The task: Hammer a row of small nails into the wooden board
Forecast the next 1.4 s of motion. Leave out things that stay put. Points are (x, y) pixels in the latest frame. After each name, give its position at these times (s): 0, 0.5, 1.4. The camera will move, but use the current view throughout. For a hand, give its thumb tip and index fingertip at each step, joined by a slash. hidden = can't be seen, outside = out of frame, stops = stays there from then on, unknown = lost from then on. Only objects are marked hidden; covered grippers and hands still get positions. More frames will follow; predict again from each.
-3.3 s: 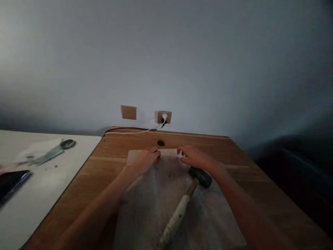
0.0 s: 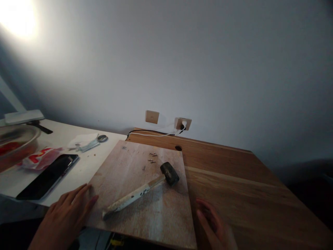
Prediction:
wooden board: (147, 186) (164, 190) (191, 202)
left hand: (81, 208)/(93, 197) (112, 208)/(121, 203) (167, 164)/(173, 163)
right hand: (198, 210)/(195, 202) (219, 210)/(214, 205) (210, 171)/(206, 167)

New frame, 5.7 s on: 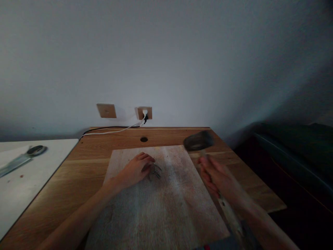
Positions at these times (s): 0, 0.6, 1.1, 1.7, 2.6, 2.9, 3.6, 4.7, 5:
black-headed mallet with pale handle: (213, 177) (195, 181) (205, 179) (205, 178) (200, 171) (202, 170) (198, 172) (199, 173) (205, 180)
left hand: (150, 167)/(154, 166) (158, 172)/(162, 174) (169, 154)/(173, 154) (172, 155)/(176, 156) (174, 159)/(174, 152) (173, 158)/(176, 152) (172, 158)/(174, 152) (169, 155)/(172, 152) (156, 167)/(155, 166)
right hand: (201, 164)/(199, 173) (181, 167)/(186, 175) (191, 163)/(195, 170) (191, 164)/(195, 171) (186, 157)/(190, 163) (190, 157)/(193, 164) (185, 159)/(189, 166) (188, 161)/(189, 167) (193, 167)/(192, 172)

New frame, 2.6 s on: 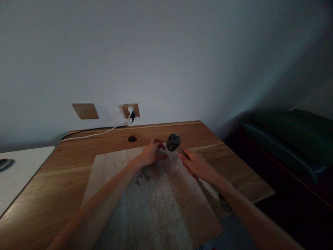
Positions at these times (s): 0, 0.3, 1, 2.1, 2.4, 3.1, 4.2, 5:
black-headed mallet with pale handle: (191, 167) (194, 167) (189, 170) (190, 170) (197, 176) (198, 176) (197, 176) (181, 167)
left hand: (165, 157)/(165, 150) (164, 156)/(167, 149) (164, 156)/(166, 149) (160, 154)/(162, 149) (146, 167)/(145, 167) (155, 154)/(157, 158) (157, 154)/(160, 155) (155, 155)/(158, 143)
right hand: (177, 155)/(181, 161) (180, 154)/(184, 161) (175, 157)/(179, 163) (178, 158)/(180, 165) (184, 164)/(184, 169) (184, 164)/(184, 169) (184, 164)/(185, 171) (167, 157)/(169, 163)

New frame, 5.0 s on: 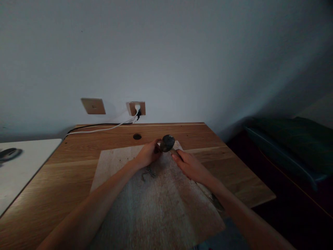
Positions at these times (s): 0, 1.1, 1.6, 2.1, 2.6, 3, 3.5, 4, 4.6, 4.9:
black-headed mallet with pale handle: (186, 167) (194, 182) (194, 182) (194, 182) (194, 182) (194, 182) (194, 182) (187, 172) (177, 170) (184, 178)
left hand: (159, 154)/(163, 142) (150, 157)/(156, 156) (153, 159)/(160, 157) (147, 166)/(152, 169) (147, 157)/(152, 157) (154, 153)/(157, 158) (153, 154)/(158, 155) (151, 156)/(158, 148) (145, 161)/(147, 160) (149, 172)/(149, 173)
right hand: (172, 156)/(174, 162) (179, 170)/(183, 178) (180, 169)/(185, 178) (179, 170)/(184, 177) (180, 169)/(184, 178) (180, 170)/(186, 178) (180, 169)/(185, 177) (173, 161)/(178, 168) (164, 159)/(167, 165) (172, 168)/(175, 175)

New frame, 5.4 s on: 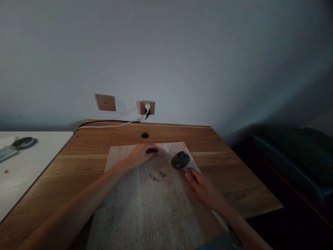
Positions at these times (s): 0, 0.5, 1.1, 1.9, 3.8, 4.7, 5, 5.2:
black-headed mallet with pale handle: (199, 186) (197, 185) (179, 170) (188, 185) (171, 171) (186, 182) (193, 182) (204, 180)
small nail: (157, 151) (157, 151) (149, 152) hidden hidden hidden hidden hidden
left hand: (154, 153)/(158, 154) (153, 154)/(157, 152) (147, 159)/(149, 154) (147, 153)/(151, 152) (146, 159)/(148, 148) (137, 154)/(142, 152) (138, 156)/(144, 155) (138, 156)/(142, 156)
right hand: (185, 173)/(185, 180) (183, 172)/(185, 180) (168, 160)/(171, 167) (174, 171)/(176, 179) (160, 161)/(163, 167) (173, 168)/(174, 175) (180, 167)/(180, 172) (191, 161)/(188, 159)

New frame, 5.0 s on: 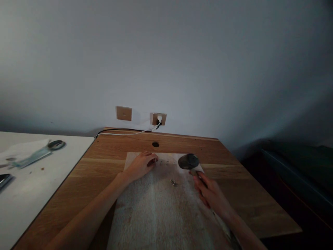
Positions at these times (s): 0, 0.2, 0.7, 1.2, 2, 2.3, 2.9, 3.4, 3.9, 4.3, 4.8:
black-headed mallet with pale handle: (206, 191) (217, 189) (200, 183) (198, 180) (179, 180) (177, 179) (210, 206) (212, 204) (211, 203) (205, 197) (182, 181)
left hand: (152, 163)/(157, 162) (151, 163)/(156, 163) (152, 164)/(156, 163) (154, 162)/(157, 164) (153, 163)/(158, 151) (152, 164)/(158, 151) (176, 192)/(176, 194) (153, 161)/(157, 160) (151, 162)/(152, 162) (149, 163)/(152, 162) (147, 163)/(151, 162)
right hand: (193, 175)/(192, 180) (204, 170)/(200, 169) (188, 168)/(188, 173) (185, 165)/(186, 170) (168, 169)/(168, 174) (167, 168)/(168, 174) (197, 189)/(194, 191) (199, 189)/(196, 191) (198, 189)/(199, 198) (192, 180)/(191, 185) (170, 168)/(172, 173)

